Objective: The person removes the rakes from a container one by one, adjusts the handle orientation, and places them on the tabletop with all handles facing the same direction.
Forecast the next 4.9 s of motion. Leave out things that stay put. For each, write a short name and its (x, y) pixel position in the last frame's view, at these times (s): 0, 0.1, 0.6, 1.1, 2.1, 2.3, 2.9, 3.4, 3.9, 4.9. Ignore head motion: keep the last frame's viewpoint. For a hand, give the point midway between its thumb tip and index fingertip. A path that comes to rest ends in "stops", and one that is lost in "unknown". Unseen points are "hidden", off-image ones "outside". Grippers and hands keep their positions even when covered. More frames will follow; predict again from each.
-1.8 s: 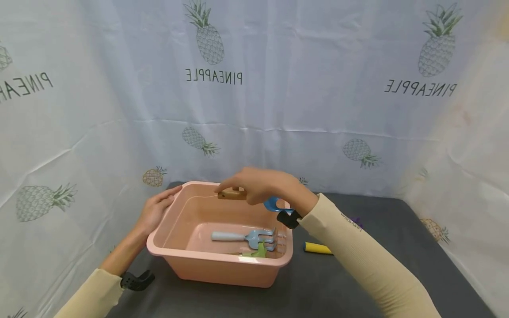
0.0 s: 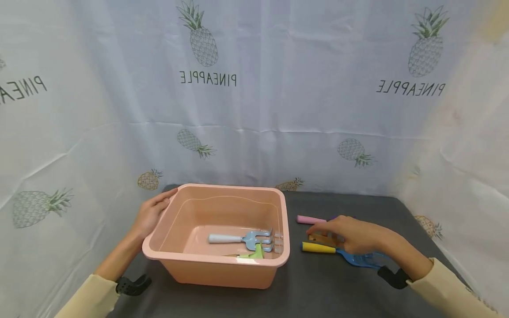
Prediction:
blue rake with wooden handle: (348, 247) (350, 253) (350, 268) (349, 279) (350, 290) (349, 290) (348, 290) (347, 290) stops
right hand: (325, 242) (327, 246) (329, 260) (326, 273) (325, 288) (325, 288) (324, 287) (322, 288) (320, 261) (262, 203)

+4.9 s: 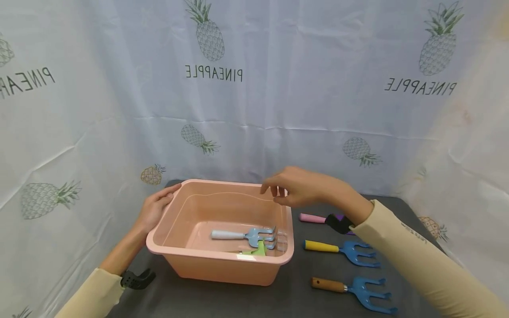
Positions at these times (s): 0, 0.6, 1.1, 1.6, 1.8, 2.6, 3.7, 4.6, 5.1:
right hand: (268, 201) (226, 201) (215, 212) (215, 214) (215, 213) (215, 221) (218, 234) (219, 233) (215, 226)

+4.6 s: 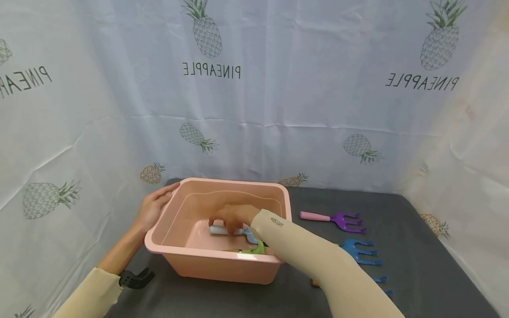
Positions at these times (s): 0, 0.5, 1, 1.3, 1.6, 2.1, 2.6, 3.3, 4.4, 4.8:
light blue rake with pale handle: (242, 232) (240, 227) (236, 220) (234, 220) (233, 219) (231, 217) (226, 212) (234, 204) (276, 194) (293, 193)
right hand: (219, 232) (214, 225) (210, 219) (209, 218) (207, 217) (203, 217) (197, 210) (203, 198) (244, 184) (260, 185)

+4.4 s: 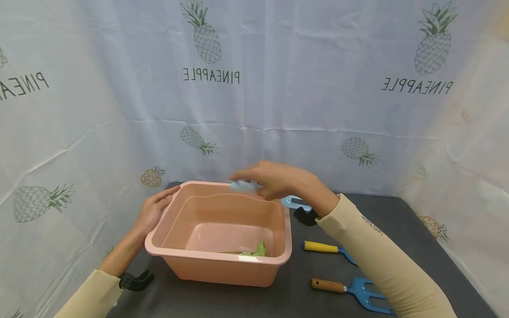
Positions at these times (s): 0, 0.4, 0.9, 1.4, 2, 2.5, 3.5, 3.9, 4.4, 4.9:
light blue rake with pale handle: (274, 195) (292, 194) (315, 196) (339, 199) (376, 214) (398, 226) (405, 237) stops
right hand: (243, 185) (259, 186) (285, 187) (311, 190) (349, 206) (371, 219) (387, 229) (385, 235) (385, 236) (385, 224)

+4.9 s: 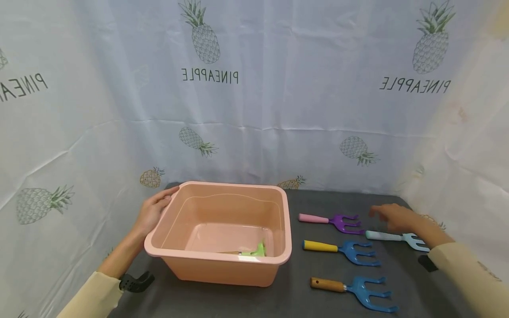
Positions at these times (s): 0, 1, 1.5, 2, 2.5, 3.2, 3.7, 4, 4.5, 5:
right hand: (384, 223) (273, 192) (235, 212) (228, 226) (238, 243) (252, 242) (252, 243) (250, 245) (250, 243) (246, 242)

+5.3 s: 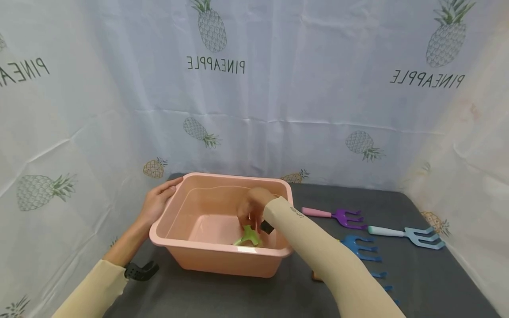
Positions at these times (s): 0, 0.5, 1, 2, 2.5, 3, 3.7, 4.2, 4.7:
green rake with wooden handle: (239, 243) (235, 238) (235, 229) (240, 200) (259, 187) (294, 183) (375, 212) (410, 243) (423, 264)
right hand: (247, 230) (240, 223) (238, 212) (253, 184) (273, 172) (316, 171) (398, 200) (432, 238) (444, 256)

